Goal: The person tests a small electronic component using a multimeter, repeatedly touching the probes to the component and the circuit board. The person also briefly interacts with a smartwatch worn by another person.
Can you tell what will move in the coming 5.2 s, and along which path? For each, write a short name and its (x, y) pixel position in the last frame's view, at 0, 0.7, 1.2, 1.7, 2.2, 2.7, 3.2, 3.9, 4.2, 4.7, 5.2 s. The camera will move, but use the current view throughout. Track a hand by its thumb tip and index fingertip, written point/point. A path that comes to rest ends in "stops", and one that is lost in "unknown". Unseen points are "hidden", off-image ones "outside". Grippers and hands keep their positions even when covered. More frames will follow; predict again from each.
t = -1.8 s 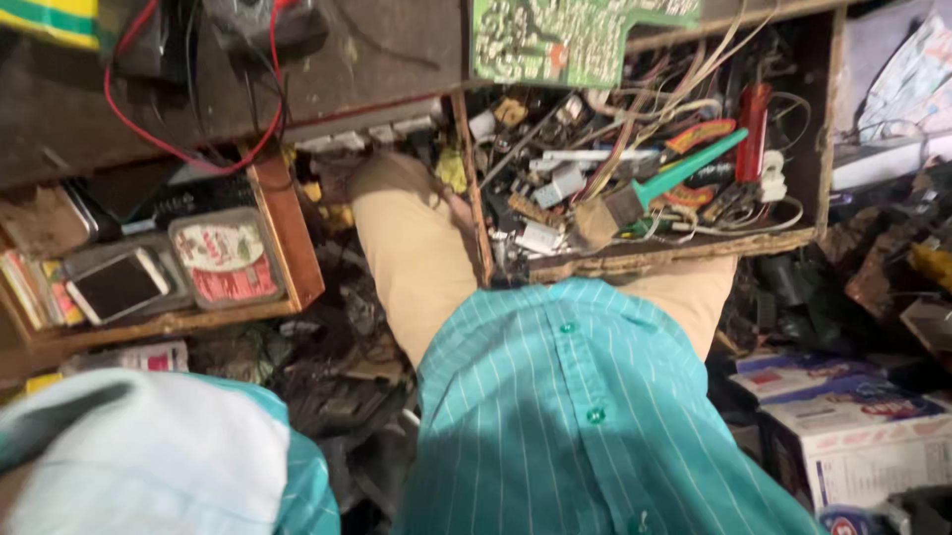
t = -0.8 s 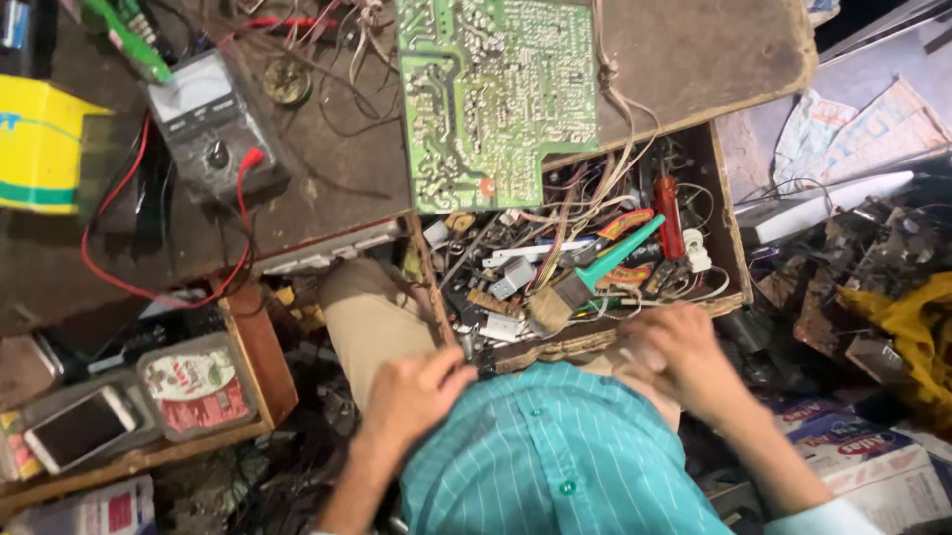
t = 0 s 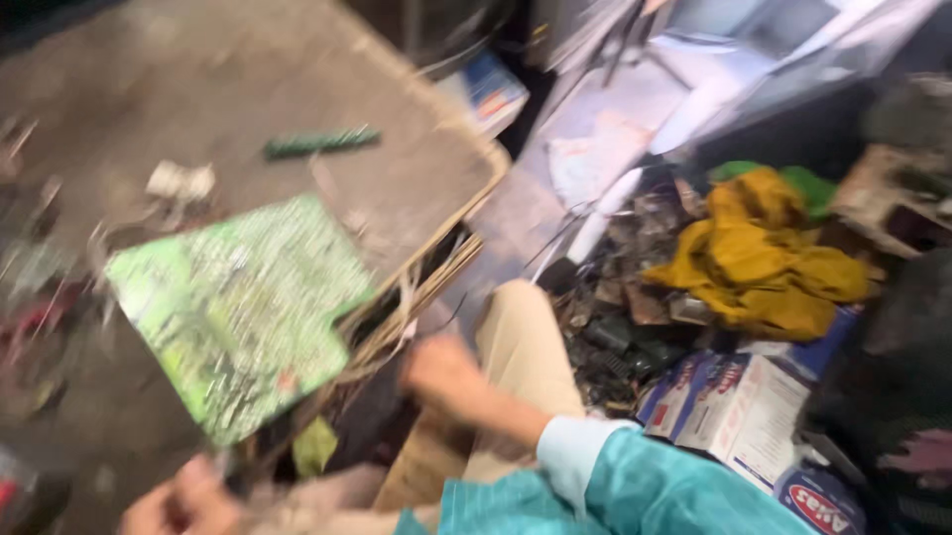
wooden tool drawer: (390, 339) (400, 399) (407, 440) (335, 378) stops
large green circuit board: (241, 309) (241, 309) (241, 309) (241, 309) (215, 360) (233, 403) (217, 399) (158, 441) stops
red multimeter probe: outside outside outside outside outside outside outside outside outside outside (523, 282)
left hand: (281, 388)/(266, 390) outside outside (125, 531)/(125, 529) (236, 462)/(206, 445) (257, 501)/(232, 485) (246, 495)/(222, 480) outside outside outside outside
right hand: (411, 399)/(405, 389) (398, 514)/(404, 498) (392, 482)/(388, 478) (395, 291)/(391, 282) (357, 304)/(345, 295) (377, 338)/(363, 321) (371, 333)/(363, 322) (451, 316)/(450, 300) (469, 309)/(470, 294) outside (462, 299)/(438, 327)

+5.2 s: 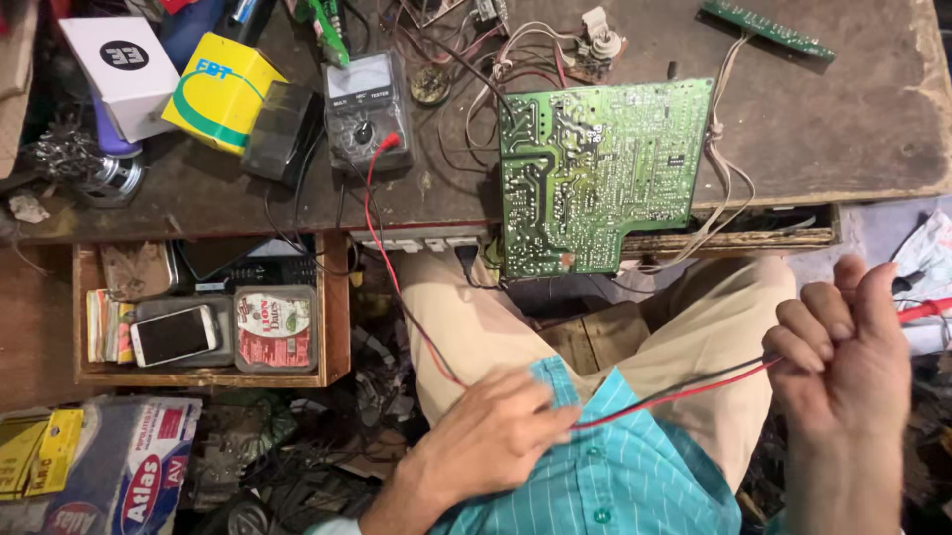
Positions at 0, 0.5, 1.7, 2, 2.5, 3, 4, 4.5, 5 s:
large green circuit board: (599, 171) (599, 171) (599, 171) (599, 171) (599, 171) (535, 274) (669, 140) (619, 133) (623, 146)
red multimeter probe: (922, 311) (772, 339) (724, 337) (782, 306) (778, 233) (726, 384) (771, 279) (705, 258) (696, 267)
black multimeter probe: (910, 297) (745, 311) (705, 315) (772, 278) (760, 221) (719, 364) (754, 267) (690, 246) (681, 257)
small board with white socket: (598, 42) (598, 42) (598, 42) (598, 42) (555, 8) (541, 71) (585, 16) stops
left hand: (569, 451)/(590, 419) (542, 375)/(566, 341) outside outside (569, 60)/(568, 16) (527, 61)/(530, 18) (516, 125)/(524, 108) (491, 49)/(495, 41) (468, 99)/(460, 91)
right hand: (904, 263)/(844, 266) (719, 326)/(709, 319) (690, 322)/(675, 340) (746, 282)/(716, 291) (706, 213)/(712, 201) (659, 344)/(672, 331) (705, 259)/(695, 250) (652, 242)/(645, 229) (644, 248)/(640, 239)

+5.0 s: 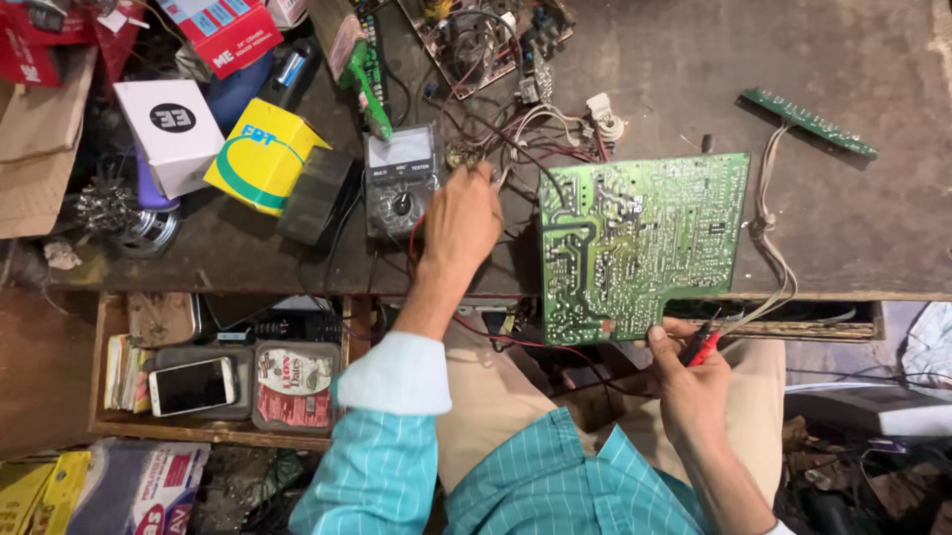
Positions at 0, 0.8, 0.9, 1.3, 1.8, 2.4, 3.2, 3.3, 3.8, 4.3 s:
red multimeter probe: (705, 349) (676, 360) (680, 360) (726, 343) (688, 337) (678, 341) stops
black multimeter probe: (693, 343) (662, 357) (667, 357) (711, 331) (666, 325) (655, 325) (651, 326) (652, 326) (645, 324) (641, 328)
small black and yellow component: hidden hidden hidden (630, 284) (614, 287) (607, 292) stops
right hand: (657, 332)/(653, 323) (628, 345)/(631, 342) (632, 351)/(636, 348) (700, 356)/(707, 324) (671, 346)/(671, 323) (662, 349)/(660, 328) (658, 348)/(656, 331) (660, 348)/(661, 332) (656, 348)/(653, 331) (655, 351)/(649, 334)

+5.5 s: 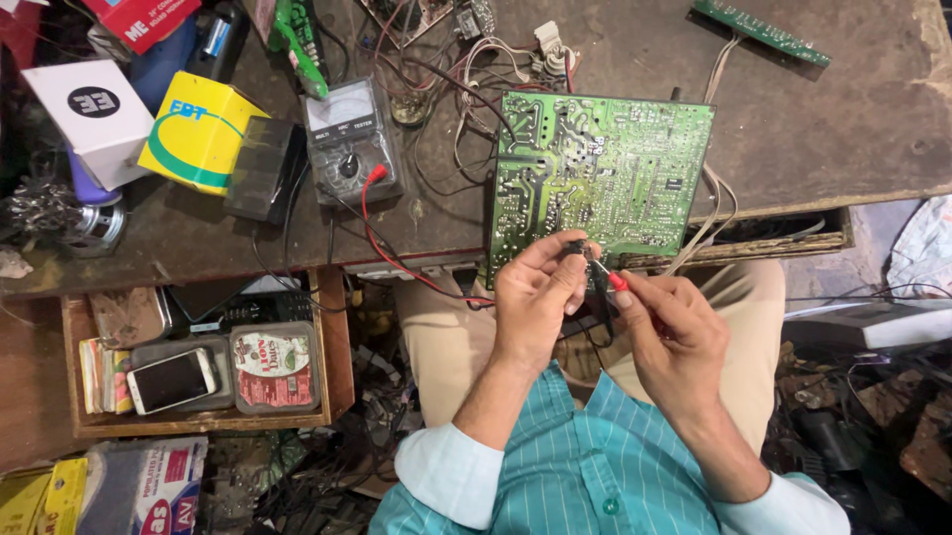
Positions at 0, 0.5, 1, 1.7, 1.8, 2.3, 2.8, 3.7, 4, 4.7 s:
red multimeter probe: (617, 282) (614, 280) (615, 280) (620, 284) (624, 286) (614, 286) (614, 285) (612, 284) (614, 283) (630, 301)
black multimeter probe: (599, 297) (602, 293) (605, 295) (607, 298) (603, 298) (598, 298) (595, 302) (599, 304) (600, 301) (650, 273)
right hand: (625, 296)/(625, 274) (619, 295)/(621, 275) (620, 295)/(622, 277) (624, 298)/(626, 281) (628, 297)/(628, 281) (619, 300)/(621, 285) (618, 298)/(620, 283) (616, 295)/(619, 282) (620, 297)/(620, 284) (634, 316)/(626, 303)

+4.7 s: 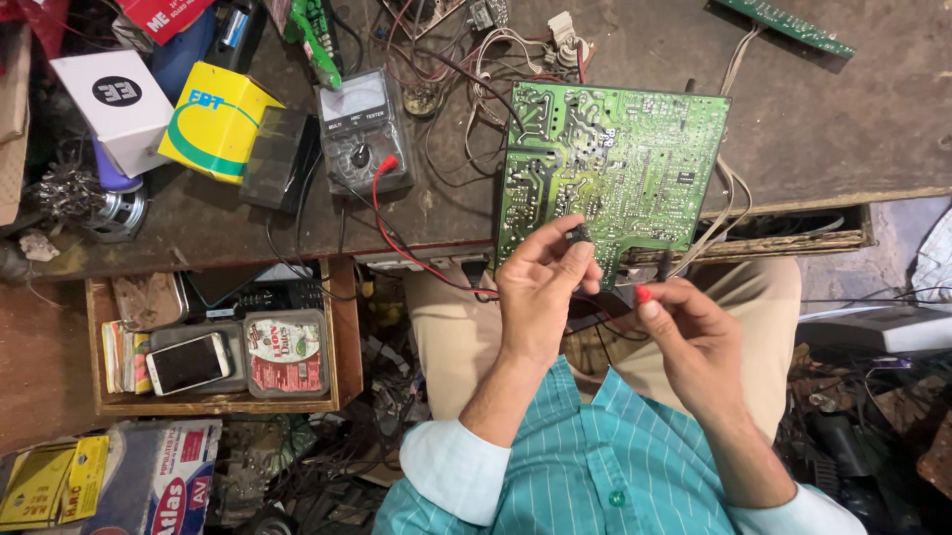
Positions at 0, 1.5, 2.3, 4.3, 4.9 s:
red multimeter probe: (643, 296) (628, 279) (620, 260) (685, 270) (706, 260)
black multimeter probe: (663, 267) (659, 298) (621, 273) (700, 275) (727, 272)
small black and yellow component: (577, 235) (587, 240) (594, 235) (485, 188) (485, 188)
left hand: (587, 248)/(584, 216) (585, 249)/(585, 230) (590, 248)/(589, 229) (375, 42)/(363, 39) unknown
right hand: (646, 311)/(638, 297) (672, 266)/(680, 249) (630, 286)/(643, 278) (669, 287)/(672, 290) (688, 271)/(689, 264)

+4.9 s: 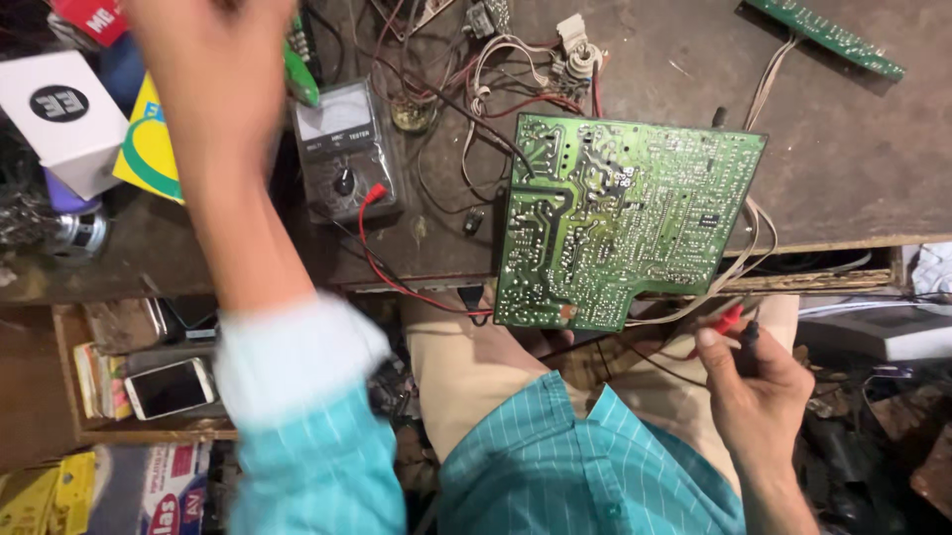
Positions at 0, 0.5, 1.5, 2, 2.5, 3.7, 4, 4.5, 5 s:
red multimeter probe: (726, 320) (702, 273) (676, 275) (695, 279) (705, 271) (734, 306) (695, 303) (678, 302) (681, 334)
black multimeter probe: (750, 336) (747, 302) (723, 303) (743, 300) (749, 292) (795, 336) (754, 329) (733, 321) (709, 331)
small black and blue component: hidden (631, 259) (638, 240) (664, 254) (681, 286) (659, 286) (650, 285) stops
right hand: (704, 330)/(706, 320) (697, 301)/(705, 294) (678, 308)/(677, 295) (696, 305)/(690, 291) (704, 299)/(687, 291) (721, 335)/(732, 307) (694, 333)/(703, 311) (679, 332)/(684, 305) (706, 348)/(714, 307)

